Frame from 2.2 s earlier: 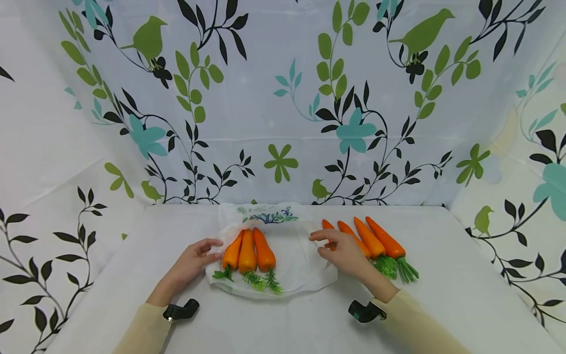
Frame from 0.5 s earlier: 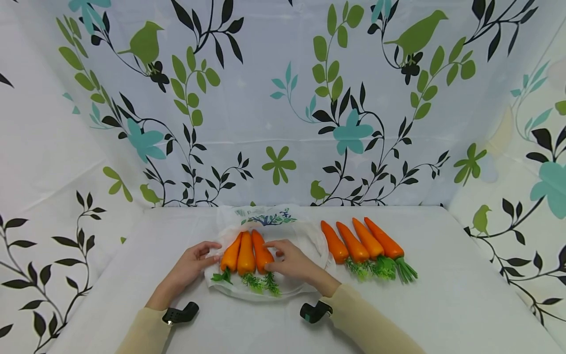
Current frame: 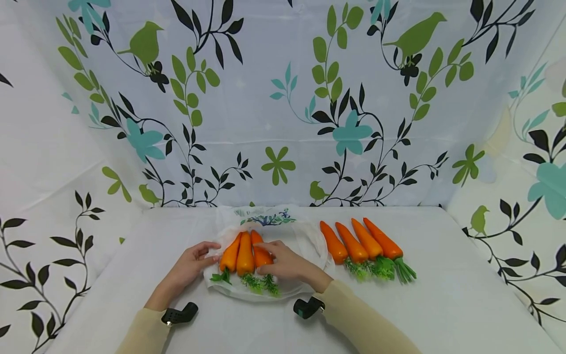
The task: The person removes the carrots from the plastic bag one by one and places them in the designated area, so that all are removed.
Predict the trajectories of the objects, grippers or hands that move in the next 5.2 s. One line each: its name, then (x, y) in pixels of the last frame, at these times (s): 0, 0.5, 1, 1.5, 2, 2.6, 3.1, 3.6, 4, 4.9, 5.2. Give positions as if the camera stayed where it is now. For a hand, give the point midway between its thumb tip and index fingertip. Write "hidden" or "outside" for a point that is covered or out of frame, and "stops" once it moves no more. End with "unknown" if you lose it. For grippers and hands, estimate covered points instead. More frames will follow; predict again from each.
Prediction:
orange carrot with feathery leaves: (261, 254) (262, 254) (264, 254) (264, 253) (266, 254) (271, 251) (274, 250) (284, 250) (295, 250) (326, 246) (338, 246)
right hand: (251, 256) (252, 259) (255, 261) (257, 261) (257, 260) (263, 255) (267, 255) (277, 254) (288, 254) (321, 251) (333, 250)

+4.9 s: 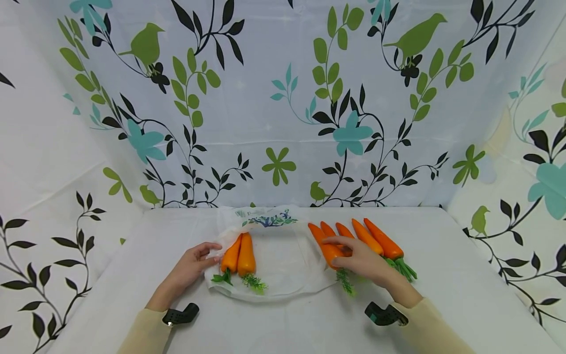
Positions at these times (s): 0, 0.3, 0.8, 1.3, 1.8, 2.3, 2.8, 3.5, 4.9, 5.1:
orange carrot with feathery leaves: (327, 247) (339, 247) (364, 238) (391, 233) (403, 234) (407, 238) (403, 241) stops
right hand: (322, 251) (333, 250) (358, 241) (386, 236) (397, 237) (401, 241) (401, 245) (400, 246) (373, 237) (360, 239)

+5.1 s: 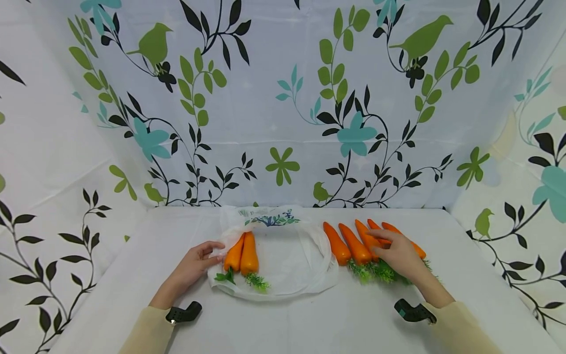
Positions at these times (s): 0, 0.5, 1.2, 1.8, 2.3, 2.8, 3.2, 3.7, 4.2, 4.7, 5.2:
right hand: (363, 240) (331, 242) (292, 248) (265, 248) (251, 250) (249, 250) (247, 252) (242, 255) (244, 258) stops

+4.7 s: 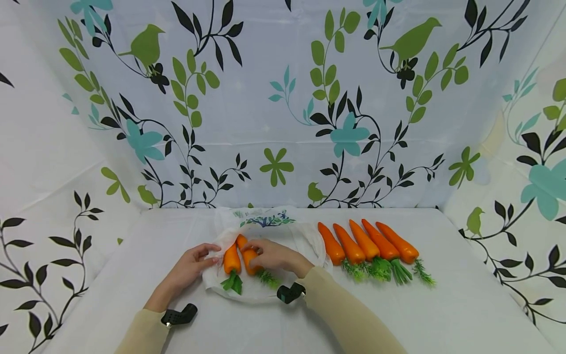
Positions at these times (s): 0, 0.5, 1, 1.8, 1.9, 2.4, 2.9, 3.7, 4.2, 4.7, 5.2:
yellow-orange carrot with feathery leaves: (249, 256) (251, 256) (254, 254) (261, 251) (263, 251) (269, 251) (279, 251) (309, 247) (337, 238) (369, 237) (394, 236)
right hand: (241, 258) (243, 260) (247, 257) (255, 255) (257, 255) (264, 254) (274, 253) (305, 249) (333, 240) (366, 237) (389, 236)

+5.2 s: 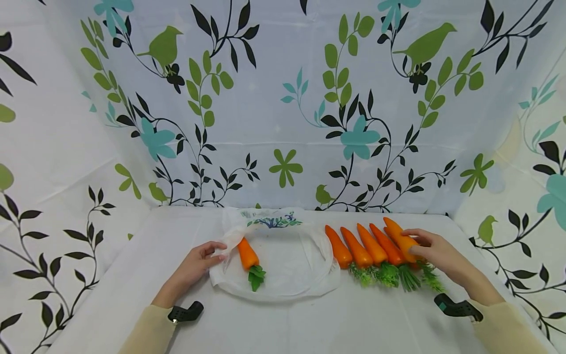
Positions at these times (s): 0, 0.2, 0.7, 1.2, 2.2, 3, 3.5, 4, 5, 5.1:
yellow-orange carrot with feathery leaves: (403, 241) (411, 241) (423, 243) stops
right hand: (399, 240) (406, 241) (418, 243) (422, 245) (418, 251) (420, 248) (412, 242) (386, 240) (313, 251) (309, 252)

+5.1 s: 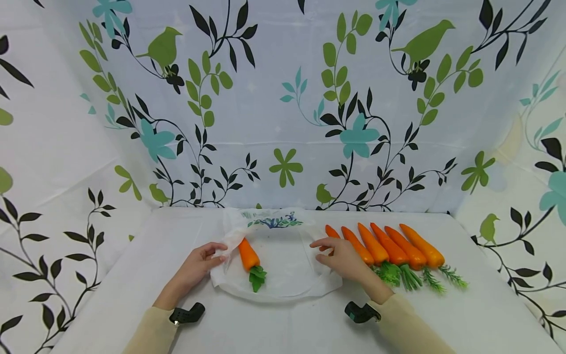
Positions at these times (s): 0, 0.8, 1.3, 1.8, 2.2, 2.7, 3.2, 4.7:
right hand: (309, 251) (273, 253) (252, 253) (246, 257) (245, 257) (247, 255) (249, 252) (260, 260)

